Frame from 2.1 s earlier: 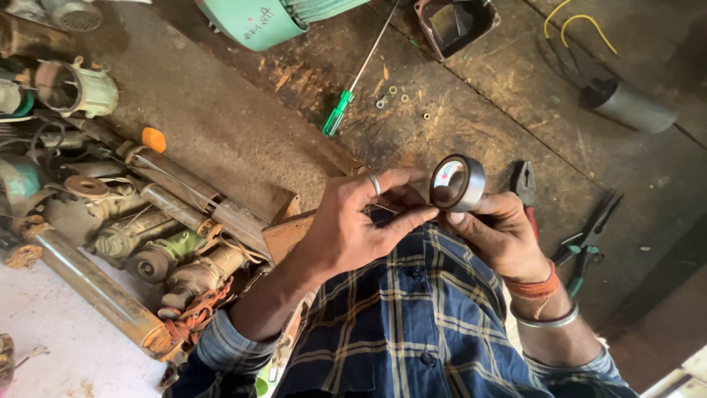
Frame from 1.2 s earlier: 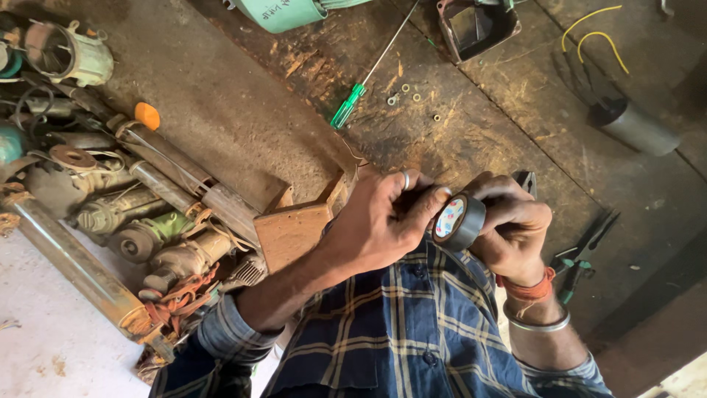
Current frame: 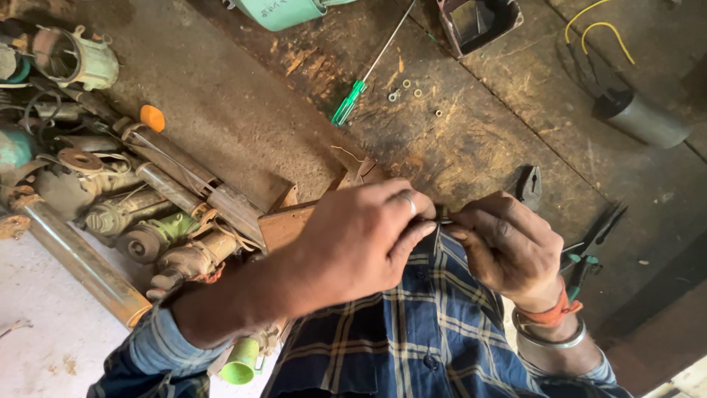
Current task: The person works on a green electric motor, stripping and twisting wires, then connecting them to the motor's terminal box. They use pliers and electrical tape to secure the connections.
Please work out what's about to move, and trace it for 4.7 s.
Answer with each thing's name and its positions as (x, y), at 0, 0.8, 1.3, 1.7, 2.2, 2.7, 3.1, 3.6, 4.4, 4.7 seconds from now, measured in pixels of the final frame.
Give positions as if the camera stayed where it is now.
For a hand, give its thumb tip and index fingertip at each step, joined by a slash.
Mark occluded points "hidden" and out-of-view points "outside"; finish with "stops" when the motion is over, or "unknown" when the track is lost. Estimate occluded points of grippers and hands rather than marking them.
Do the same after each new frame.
black electrical tape roll: (439, 219) (424, 192) (441, 191) (449, 187) (459, 255) (455, 288) (433, 266) (442, 213) (498, 270) (450, 247)
white insulated wire with copper ends: (442, 221) (447, 217) (440, 222) (434, 218) (439, 214) (429, 219) (444, 229) (454, 230) (439, 213) (457, 228)
left hand: (424, 232)/(417, 221) (426, 229)/(431, 213) (411, 233)/(432, 220) (405, 233)/(421, 220) (405, 238)/(412, 219) (406, 259)/(419, 245) (410, 237)/(418, 228) (405, 249)/(421, 221) (422, 236)/(433, 225) (418, 235)/(420, 221)
right hand: (449, 221)/(460, 210) (464, 213)/(451, 223) (459, 214)/(453, 229) (455, 221)/(435, 199) (444, 259)/(453, 258) (450, 253)/(446, 245) (461, 254)/(446, 258) (428, 255)/(447, 222) (459, 279)/(455, 270) (439, 278)/(466, 264)

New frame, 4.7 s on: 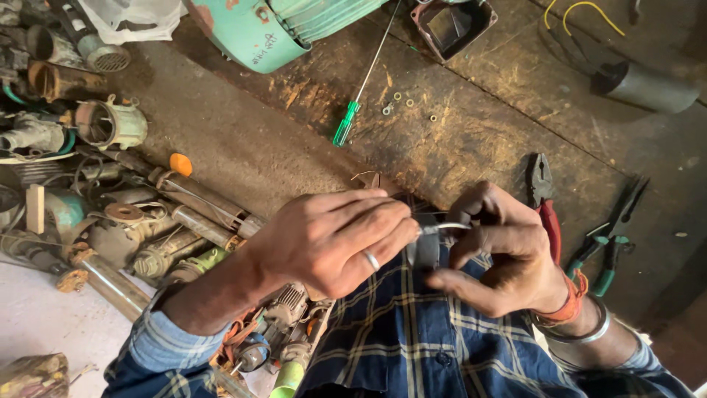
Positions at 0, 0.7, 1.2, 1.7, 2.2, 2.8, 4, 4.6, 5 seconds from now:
black electrical tape roll: (423, 244) (447, 191) (401, 201) (431, 221) (449, 228) (537, 152) (517, 175) stops
white insulated wire with copper ends: (447, 226) (446, 226) (383, 194) (419, 199) (426, 212) (437, 235) (320, 242) (253, 299) (187, 187)
left hand: (410, 238)/(409, 223) (420, 242)/(405, 208) (386, 208)/(391, 196) (415, 206)/(425, 204) (434, 195)/(439, 196) (432, 225)/(444, 219) (316, 188)/(302, 202) outside/(39, 302) (237, 281)/(240, 305)
right hand: (438, 277)/(462, 261) (430, 220)/(441, 206) (407, 256)/(419, 232) (420, 231)/(424, 205) (431, 246)/(430, 234) (508, 161)/(537, 131) (341, 283)/(339, 270) (347, 201)/(340, 196) (320, 271)/(300, 259)

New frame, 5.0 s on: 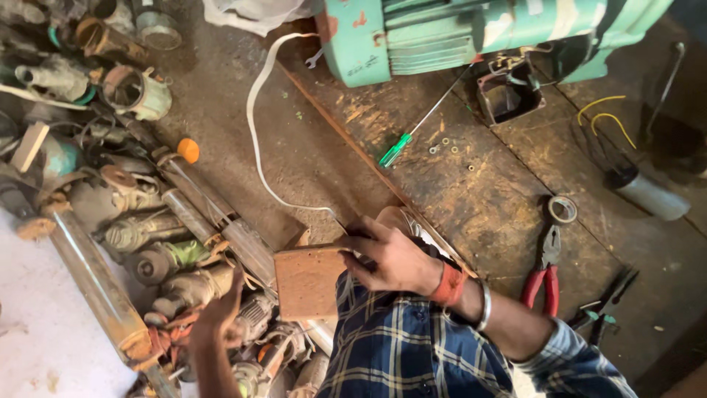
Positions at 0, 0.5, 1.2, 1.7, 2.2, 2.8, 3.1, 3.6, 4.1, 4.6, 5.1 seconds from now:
white insulated wire with copper ends: (256, 149) (257, 211) (434, 217) (433, 234) (446, 235) (453, 251) (432, 236) (425, 227) (451, 266) (473, 270) (428, 231)
left hand: (234, 266)/(222, 296) (237, 158)/(242, 150) (427, 244)/(428, 197) (425, 247)/(431, 236) (435, 248)/(431, 246) (447, 258)/(442, 278) (434, 272)/(426, 275) (451, 270)/(446, 280) (448, 281)/(428, 298) (454, 290)/(465, 261) (460, 264)/(452, 256)
right hand: (350, 263)/(336, 246) (368, 258)/(359, 246) (445, 237)/(442, 229) (433, 253)/(440, 242) (451, 250)/(450, 235) (459, 258)/(462, 246) (438, 281)/(452, 253) (448, 284)/(457, 260) (454, 291)/(457, 275) (481, 282)/(482, 269) (468, 275)/(478, 261)

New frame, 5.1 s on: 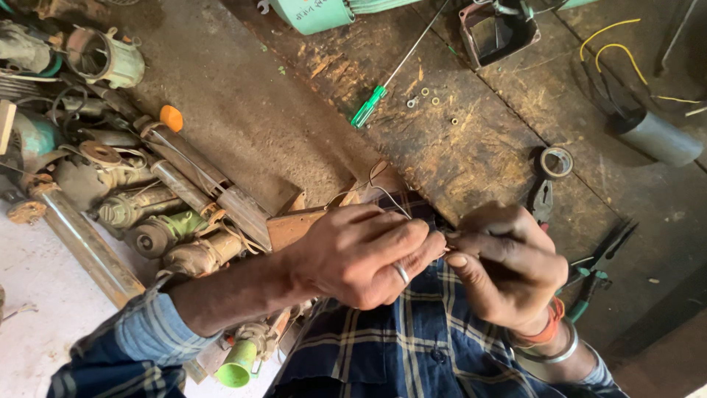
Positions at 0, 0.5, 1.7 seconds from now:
white insulated wire with copper ends: (400, 206) (453, 248) (447, 219)
left hand: (435, 245)/(425, 235) (437, 270)/(441, 266) (448, 191)/(449, 179)
right hand: (446, 255)/(456, 239) (453, 249)/(457, 247) (467, 192)/(465, 185)

